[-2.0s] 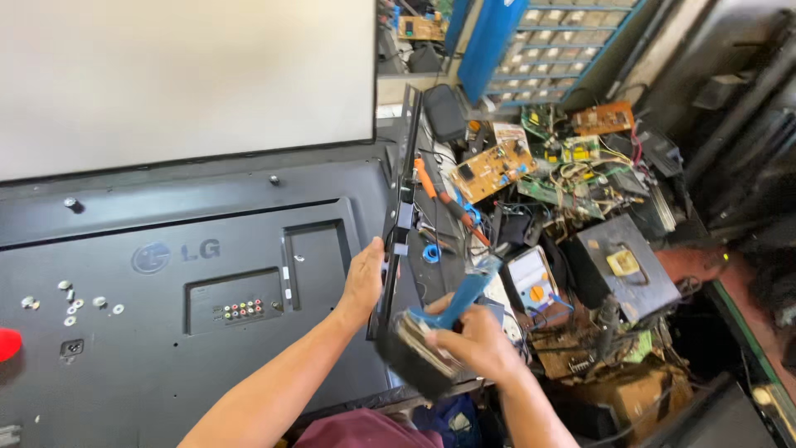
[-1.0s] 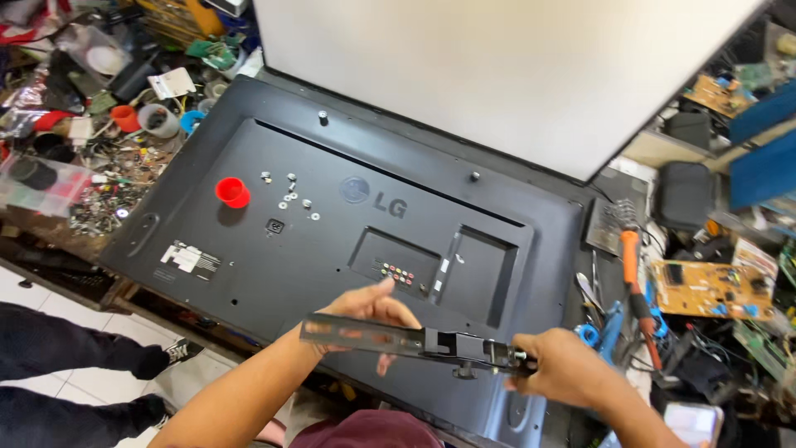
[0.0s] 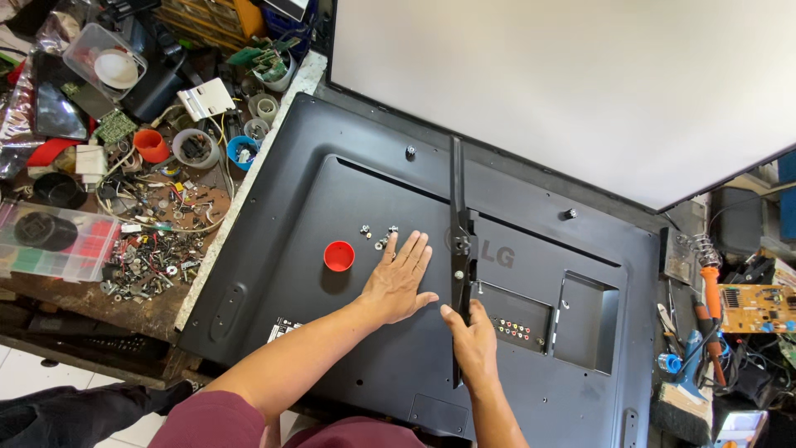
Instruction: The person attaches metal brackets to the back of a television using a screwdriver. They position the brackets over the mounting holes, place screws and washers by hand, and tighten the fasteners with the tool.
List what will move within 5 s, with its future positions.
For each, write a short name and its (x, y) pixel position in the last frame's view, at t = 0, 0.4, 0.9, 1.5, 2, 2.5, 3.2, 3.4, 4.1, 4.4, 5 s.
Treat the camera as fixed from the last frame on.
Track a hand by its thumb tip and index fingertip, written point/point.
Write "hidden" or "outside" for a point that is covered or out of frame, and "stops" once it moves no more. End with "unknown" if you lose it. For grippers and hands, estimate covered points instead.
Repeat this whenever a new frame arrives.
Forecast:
black metal mounting bracket: (461, 255) (441, 253) (421, 251) (392, 246) (386, 239) (414, 234) (437, 243) (424, 249) (386, 239) stops
small red plastic cup: (338, 256) (338, 256) (329, 232) (319, 219) stops
bunch of silver screws and washers: (381, 236) (381, 236) (381, 236) (381, 236) (381, 236) (381, 236) (368, 229) (355, 222) (351, 230) stops
left hand: (440, 298)/(433, 247) (401, 271)/(403, 232) (334, 243)/(337, 215) (391, 247)/(382, 237) (391, 254)/(379, 235) (369, 258)/(371, 253) (417, 276)/(414, 233) (406, 264)/(397, 224) (377, 270)/(374, 251) (372, 269)/(370, 255) (358, 221)/(354, 208)
right hand: (448, 305)/(450, 307) (425, 297)/(432, 302) (402, 291)/(421, 286) (369, 286)/(382, 283) (364, 290)/(381, 282) (411, 292)/(411, 277) (431, 300)/(434, 282) (416, 302)/(420, 285) (376, 291)/(382, 276) (366, 296)/(378, 283) (383, 291)/(390, 281)

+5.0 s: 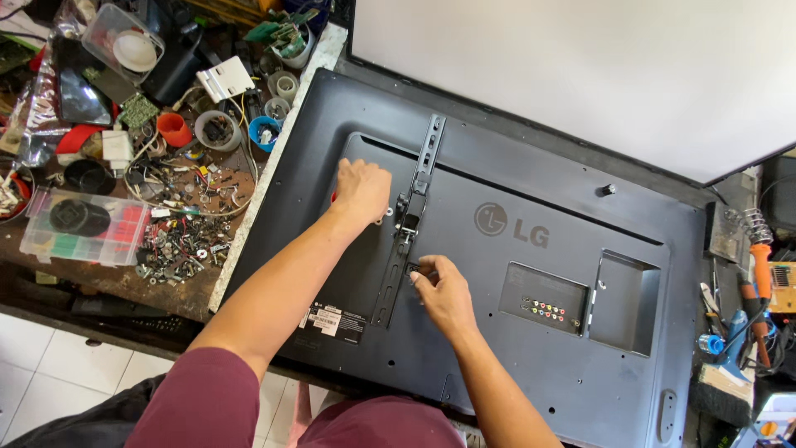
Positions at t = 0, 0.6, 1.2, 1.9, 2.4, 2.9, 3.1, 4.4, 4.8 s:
small red plastic cup: (336, 197) (336, 197) (336, 197) (336, 197) (358, 170) (366, 169) stops
silver screw with washer: (414, 275) (408, 286) (407, 317) (411, 314) (417, 306) (435, 298) (438, 297) (449, 293) (449, 293)
silver screw with washer: hidden hidden hidden hidden hidden (367, 215) (362, 229) (398, 321) (397, 312)
left hand: (383, 203)/(380, 189) (412, 272)/(413, 271) (380, 311)/(365, 318) (362, 270)/(354, 264) (359, 189)/(354, 167) (369, 225)/(362, 217) (365, 232)/(363, 227) (370, 326)/(362, 325) (374, 325)/(367, 327)
right hand: (412, 276)/(419, 265) (406, 291)/(412, 276) (402, 321)/(413, 320) (407, 315)/(410, 311) (414, 315)/(417, 299) (439, 294)/(438, 287) (438, 294)/(438, 287) (397, 318)/(395, 315) (396, 314)/(397, 303)

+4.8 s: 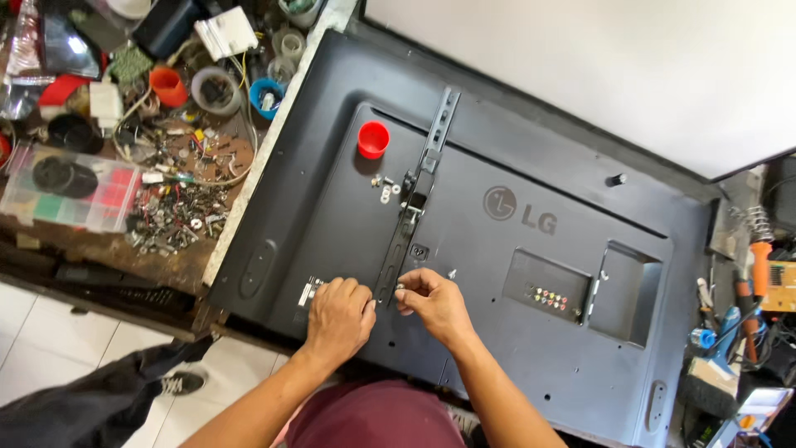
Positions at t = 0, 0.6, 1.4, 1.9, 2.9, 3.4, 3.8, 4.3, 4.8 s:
silver screw with washer: (400, 289) (472, 101) (459, 94) (456, 93) (457, 92) (454, 95) stops
left hand: (376, 301)/(369, 301) (376, 298)/(372, 282) stops
right hand: (399, 291)/(401, 280) (473, 103)/(473, 95) (462, 94)/(460, 87) (458, 95)/(454, 90) (457, 93)/(456, 88) (453, 96)/(453, 90) (456, 97)/(455, 92) (449, 104)/(456, 80) (448, 96)/(461, 93)

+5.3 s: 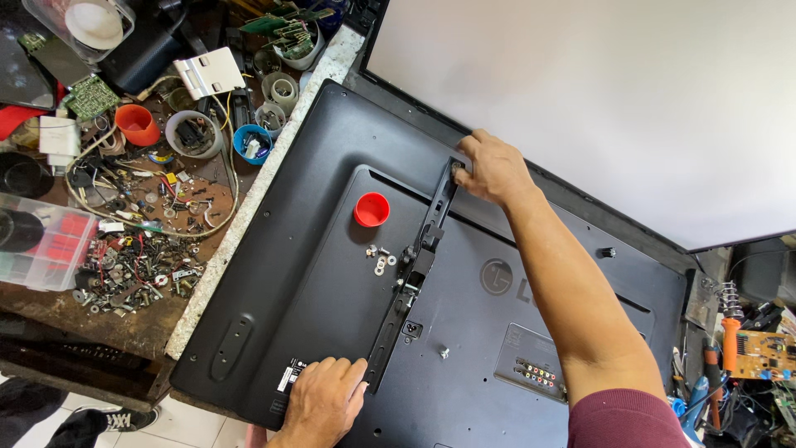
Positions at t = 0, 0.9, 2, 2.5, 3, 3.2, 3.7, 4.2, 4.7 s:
left hand: (362, 382)/(360, 366) (364, 384)/(363, 365) (356, 379)/(354, 361) (361, 386)/(350, 380) (357, 386)/(350, 388) (360, 380)/(350, 383) (369, 382)/(352, 387) (361, 391)/(349, 404) (362, 391)/(352, 403)
right hand: (451, 171)/(464, 157) (459, 175)/(459, 162) (461, 167)/(465, 164) (466, 163)/(463, 154) (459, 161)/(463, 157) (465, 162)/(462, 159) (461, 170)/(458, 165) (460, 174)/(459, 168) (454, 166)/(468, 174)

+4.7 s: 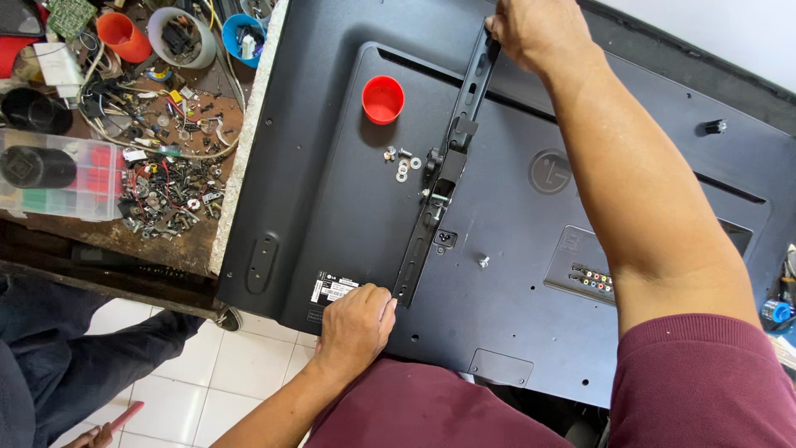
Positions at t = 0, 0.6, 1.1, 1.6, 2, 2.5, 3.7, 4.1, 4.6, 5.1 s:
yellow and black screwdriver: hidden hidden hidden hidden hidden hidden hidden hidden outside (496, 429)
silver screw with washer: (484, 261) (484, 261) (484, 261) (484, 261) (472, 273) (457, 288) (345, 298) (342, 292) (383, 312) (390, 317)
left hand: (389, 304)/(380, 316) (389, 303)/(377, 313) (439, 254)/(435, 251) (473, 254)/(475, 235) (478, 250)/(480, 234) (454, 285)/(450, 274) (342, 281)/(343, 273) (340, 286)/(339, 271) (379, 301)/(387, 293) (387, 310)/(394, 305)
right hand: (486, 29)/(506, 39) (513, 27)/(507, 27) (553, 282)/(553, 278) outside outside (721, 446)/(705, 441) (421, 378)/(421, 370) (446, 377)/(460, 366) outside/(529, 438) outside/(572, 441)

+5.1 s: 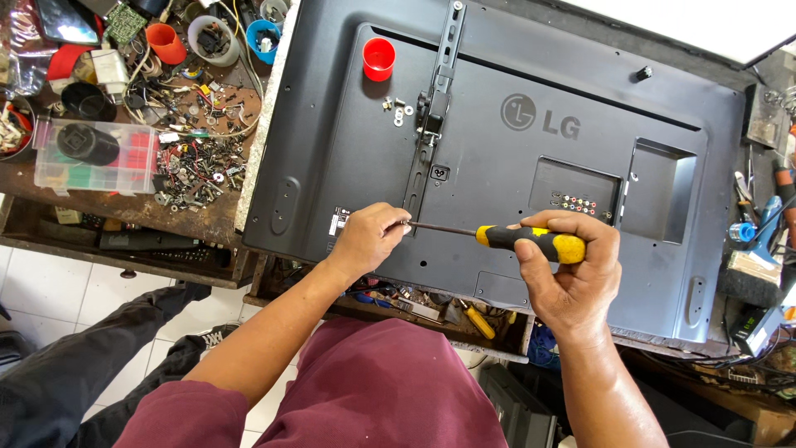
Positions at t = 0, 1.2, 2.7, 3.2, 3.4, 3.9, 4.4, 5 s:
yellow and black screwdriver: (504, 236) (443, 216) (445, 208) stops
left hand: (403, 225)/(408, 220) (408, 227)/(406, 223) (429, 219)/(432, 220) (402, 227)/(407, 219) (399, 227)/(406, 218) (394, 232)/(405, 219) (440, 218)/(432, 215) (438, 223)/(432, 225)
right hand: (524, 243)/(562, 227) (427, 228)/(442, 210) (475, 220)/(449, 205) (465, 232)/(445, 185) (435, 230)/(436, 186) (453, 229)/(449, 164) (457, 231)/(450, 165) (450, 222)/(459, 213)

